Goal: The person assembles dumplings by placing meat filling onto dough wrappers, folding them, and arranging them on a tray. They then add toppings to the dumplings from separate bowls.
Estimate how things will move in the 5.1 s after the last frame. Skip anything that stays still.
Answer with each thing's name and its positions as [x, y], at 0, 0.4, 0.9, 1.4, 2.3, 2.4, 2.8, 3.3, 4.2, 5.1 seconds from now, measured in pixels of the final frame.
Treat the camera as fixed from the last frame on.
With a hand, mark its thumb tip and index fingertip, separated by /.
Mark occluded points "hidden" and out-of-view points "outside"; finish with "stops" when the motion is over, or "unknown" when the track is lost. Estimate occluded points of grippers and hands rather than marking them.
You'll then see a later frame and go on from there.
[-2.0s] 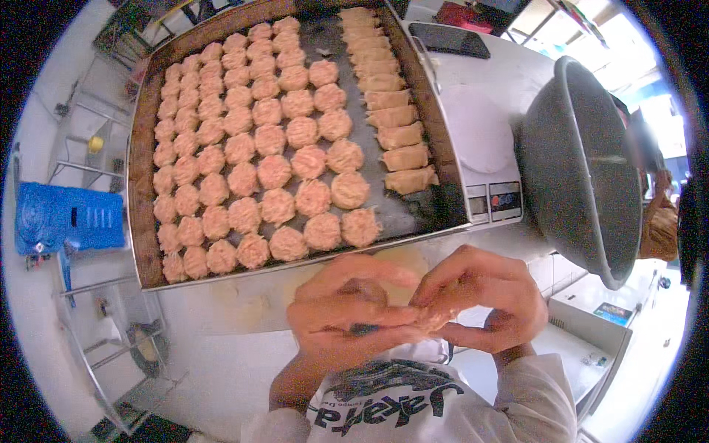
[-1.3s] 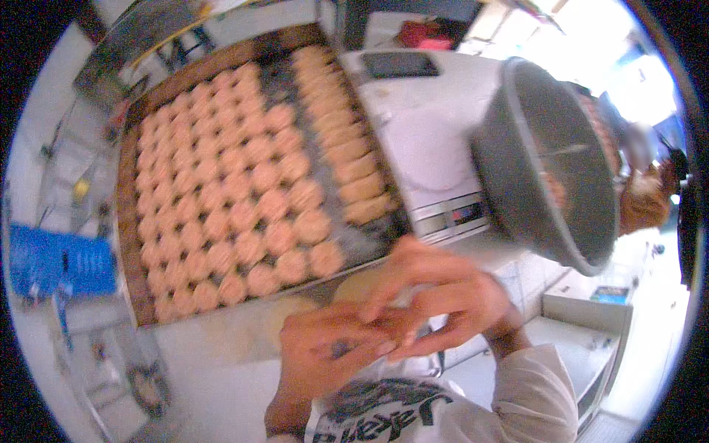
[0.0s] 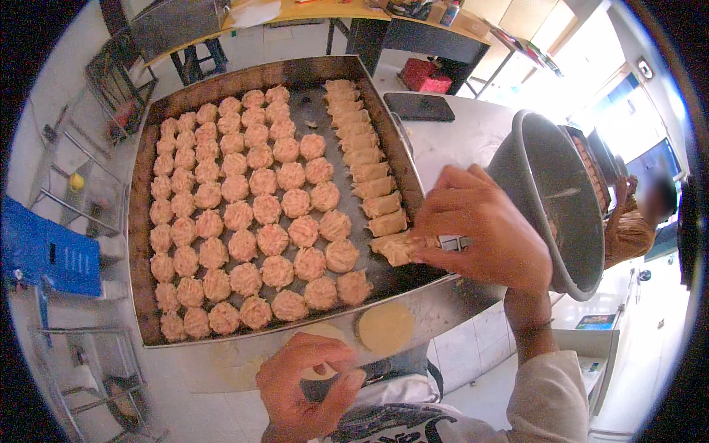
folded dumpling: [399, 248] [390, 260] [390, 261] [389, 261] [397, 260] stops
dumpling wrapper: [384, 328] [384, 328] [384, 328] [389, 321] [471, 338] [463, 332] [475, 308] [465, 298] [457, 292] [469, 305]
left hand: [371, 372]/[347, 350] [402, 352]/[399, 336] [401, 353]/[394, 342] [391, 352]/[393, 337] [430, 358]/[420, 335] [414, 344]/[405, 325] [430, 339]/[427, 325] [418, 337]/[414, 312] [420, 340]/[410, 313] [426, 326]/[413, 302]
right hand: [423, 254]/[423, 236] [395, 264]/[396, 248] [396, 251]/[395, 242] [394, 252]/[399, 240] [426, 355]/[436, 339] [440, 345]/[436, 331] [438, 331]/[437, 321] [449, 328]/[456, 305] [432, 335]/[444, 309] [440, 324]/[445, 311]

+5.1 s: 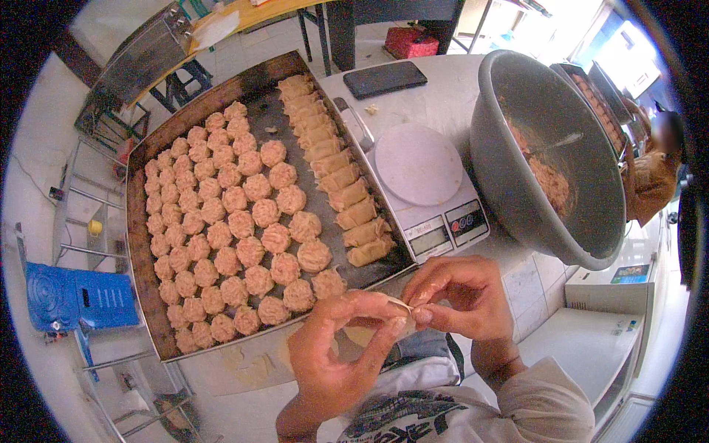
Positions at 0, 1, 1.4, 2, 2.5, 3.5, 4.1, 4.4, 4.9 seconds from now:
dumpling wrapper: [401, 315] [389, 293] [392, 302] [393, 312] [384, 316] [394, 312] [376, 313] [389, 312] [400, 318]
left hand: [396, 323]/[375, 300] [390, 313]/[385, 300] [389, 321]/[386, 306] [399, 335]/[390, 302] [370, 332]/[388, 275] [337, 315]/[355, 276] [340, 312]/[370, 275] [379, 321]/[375, 285] [369, 322]/[355, 291]
right hand: [414, 319]/[420, 304] [400, 316]/[423, 279] [400, 320]/[417, 275] [407, 327]/[425, 288] [395, 329]/[407, 296] [402, 306]/[431, 273] [397, 317]/[421, 292] [400, 314]/[423, 279] [396, 316]/[421, 290]

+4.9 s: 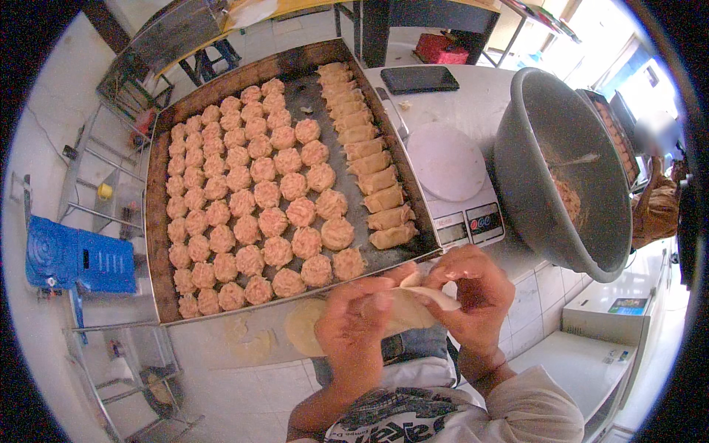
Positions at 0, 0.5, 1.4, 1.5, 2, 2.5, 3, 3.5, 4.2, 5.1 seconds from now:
dumpling wrapper: [419, 301] [415, 301] [371, 335] [403, 318] [483, 251] [489, 260] [478, 248] [461, 258] [436, 278] [422, 337]
metal fork: [575, 161] [575, 161] [553, 166] [545, 173] [536, 148] [557, 149] [554, 217] [503, 244] [543, 152] [573, 154]
left hand: [388, 302]/[376, 271] [381, 302]/[386, 281] [346, 309]/[386, 297] [377, 297]/[413, 288] [479, 253]/[480, 243] [495, 260]/[490, 236] [444, 231]/[472, 207] [420, 239]/[459, 213] [391, 270]/[413, 260] [458, 349]/[445, 273]
right hand: [415, 298]/[444, 274] [427, 297]/[442, 282] [570, 153]/[572, 151] [563, 177]/[565, 177] [549, 147]/[551, 146] [568, 146]/[575, 158] [573, 226]/[593, 228] [528, 248]/[560, 245] [537, 150]/[545, 143] [452, 340]/[444, 318]

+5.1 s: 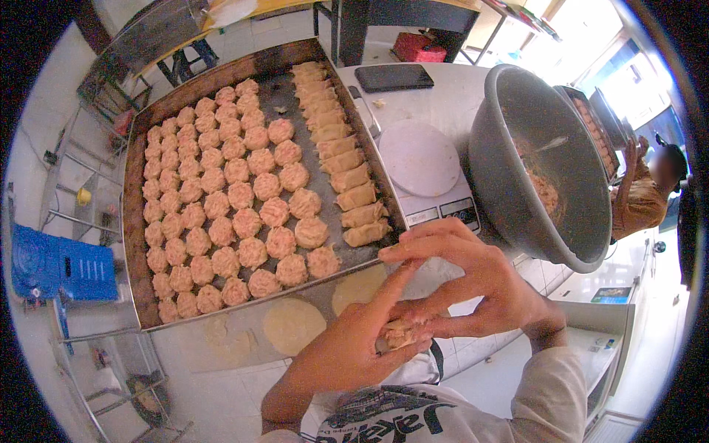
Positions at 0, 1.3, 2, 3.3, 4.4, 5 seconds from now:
dumpling wrapper: [399, 333] [406, 336] [381, 334] [401, 337] [369, 259] [371, 252]
left hand: [436, 344]/[419, 269] [399, 356]/[382, 324] [381, 341]/[366, 276] [421, 355]/[388, 310] [218, 386]/[201, 353] [230, 378]/[215, 363]
right hand: [429, 334]/[419, 313] [426, 352]/[426, 336] [402, 353]/[411, 337] [433, 353]/[426, 330] [389, 260]/[390, 247] [396, 212]/[395, 187]

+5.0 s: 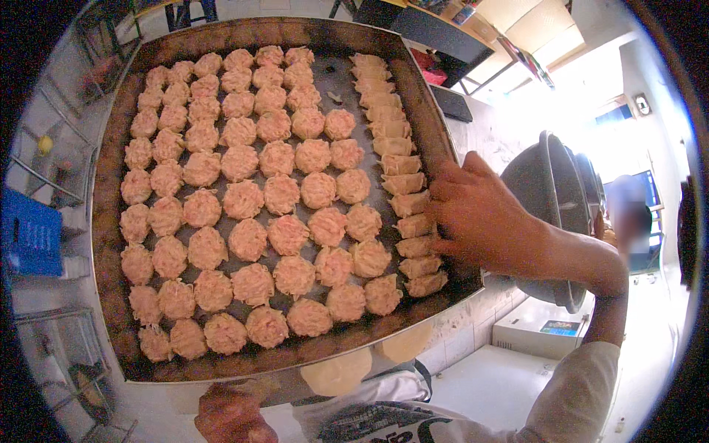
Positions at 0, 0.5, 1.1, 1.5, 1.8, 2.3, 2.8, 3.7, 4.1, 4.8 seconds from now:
dumpling wrapper: [405, 342] [405, 342] [405, 342] [405, 342] [405, 342] [412, 327] [470, 360] [501, 286] [498, 284] [466, 308]
metal fork: hidden hidden hidden hidden hidden hidden [539, 211] [548, 222] [545, 221] [550, 226]
left hand: [240, 420]/[207, 396] [245, 411]/[229, 391] [260, 422]/[231, 388] [254, 408]/[226, 382] [274, 419]/[244, 398] [406, 335]/[403, 324] [453, 349]/[448, 341] [489, 283]/[490, 268] [486, 283]/[485, 267] [453, 312]/[452, 273]
right hand: [444, 245]/[448, 220] [429, 197]/[432, 171] [410, 119]/[418, 112] [398, 89]/[404, 82] [392, 63]/[385, 45] [574, 197]/[576, 162] [544, 215]/[551, 218] [547, 225]/[552, 228] [548, 221]/[554, 224] [554, 224]/[552, 234]

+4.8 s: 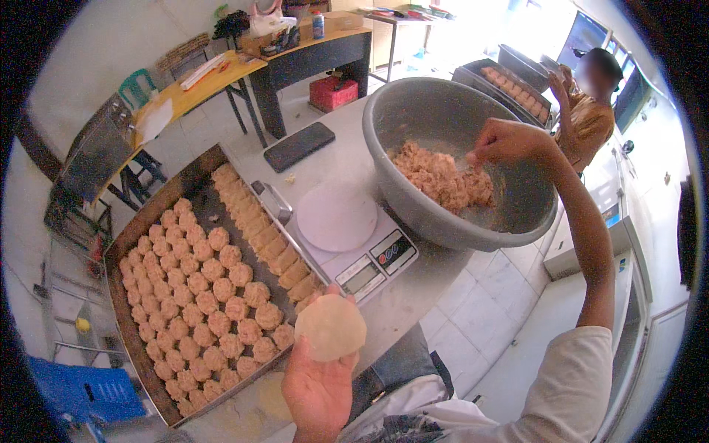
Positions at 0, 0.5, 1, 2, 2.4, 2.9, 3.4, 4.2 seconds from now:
dumpling wrapper: [330, 328] [325, 340] [374, 338] [317, 351] [327, 341] [379, 316] [265, 332] [213, 343]
metal fork: [470, 164] [463, 179] [410, 313] [449, 144] [456, 124] [413, 284] [445, 146] [472, 148]
left hand: [301, 338]/[320, 300] [288, 354]/[316, 302] [333, 339]/[368, 296] [284, 358]/[310, 318] [294, 349]/[326, 303] [344, 317]/[373, 281] [223, 346]/[242, 309] [189, 346]/[203, 323]
right hand: [470, 160]/[482, 168] [474, 165]/[494, 169] [436, 302]/[467, 290] [453, 141]/[464, 131] [471, 115]/[491, 120] [460, 266]/[485, 250] [445, 151]/[453, 139] [332, 132]/[302, 120]

